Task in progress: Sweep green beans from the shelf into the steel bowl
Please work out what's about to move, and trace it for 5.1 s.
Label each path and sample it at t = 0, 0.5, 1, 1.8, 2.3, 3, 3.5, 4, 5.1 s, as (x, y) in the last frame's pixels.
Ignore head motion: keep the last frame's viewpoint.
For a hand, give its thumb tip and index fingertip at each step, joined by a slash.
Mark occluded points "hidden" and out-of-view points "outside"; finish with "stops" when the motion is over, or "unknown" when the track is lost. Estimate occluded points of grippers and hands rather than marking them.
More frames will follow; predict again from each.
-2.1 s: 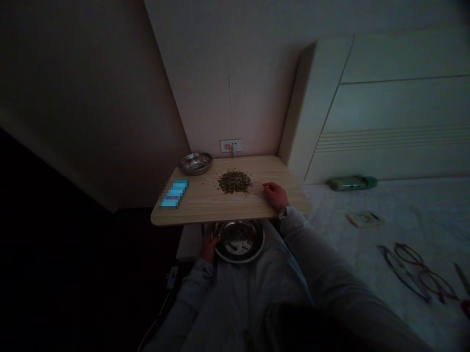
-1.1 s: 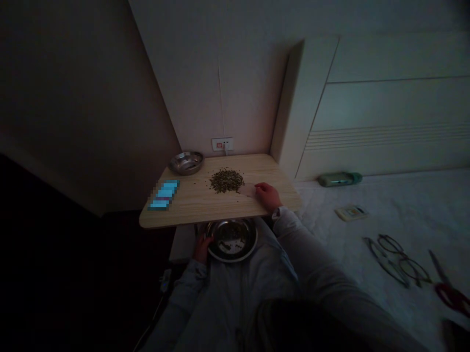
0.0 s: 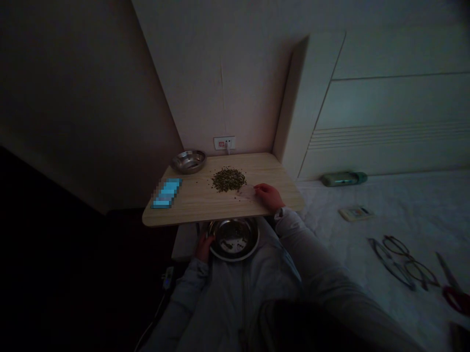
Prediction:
large steel bowl: (234, 238) (236, 240) (247, 241) (236, 239) stops
clear plastic scraper: (247, 193) (258, 195) (256, 207) (245, 190) (240, 196) (238, 200) (239, 202) stops
left hand: (215, 235)/(216, 231) (218, 235)/(218, 229) (228, 234)/(231, 228) (219, 234)/(220, 229) stops
right hand: (257, 191)/(253, 190) (264, 190)/(260, 189) (267, 206)/(264, 205) (253, 189)/(249, 188) (251, 192)/(246, 191) (248, 197)/(244, 196) (249, 199)/(245, 199) (252, 195)/(248, 196) (252, 195)/(250, 198)

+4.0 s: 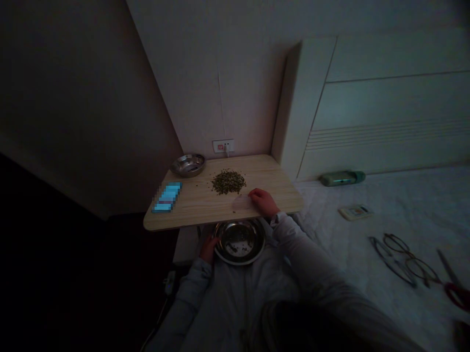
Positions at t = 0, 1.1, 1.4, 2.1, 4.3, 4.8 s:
clear plastic scraper: (242, 201) (242, 203) (243, 206) (241, 203) (245, 193) (245, 193)

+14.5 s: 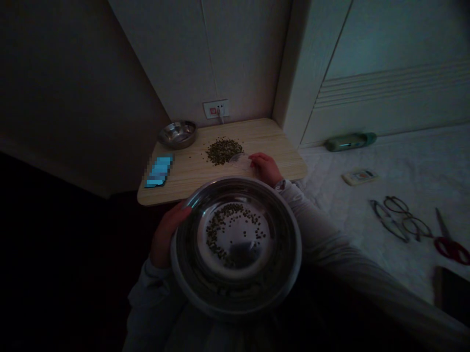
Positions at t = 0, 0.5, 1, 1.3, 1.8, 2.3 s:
large steel bowl: (236, 246) (231, 232) (231, 224) (230, 231) (233, 227) (229, 228)
left hand: (190, 204)/(195, 203) (196, 207)/(201, 207) (200, 208)/(201, 208) (205, 218)/(209, 205) (210, 239)/(211, 235) (207, 236)/(208, 233)

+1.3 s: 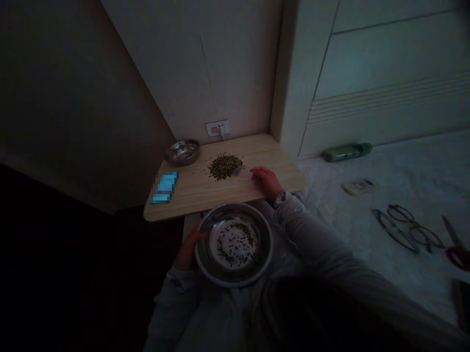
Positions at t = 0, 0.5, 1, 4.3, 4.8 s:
large steel bowl: (234, 244) (237, 240) (233, 241) (235, 231) (235, 231)
clear plastic scraper: (244, 174) (242, 174) (243, 174) (247, 168) (254, 164)
left hand: (209, 232)/(212, 219) (214, 253)/(215, 250) (211, 250)/(212, 247) (218, 233)/(219, 232) (218, 237)/(217, 235)
right hand: (254, 172)/(251, 172) (253, 171)/(250, 172) (253, 171)/(250, 172) (255, 169)/(251, 165) (264, 166)/(261, 161)

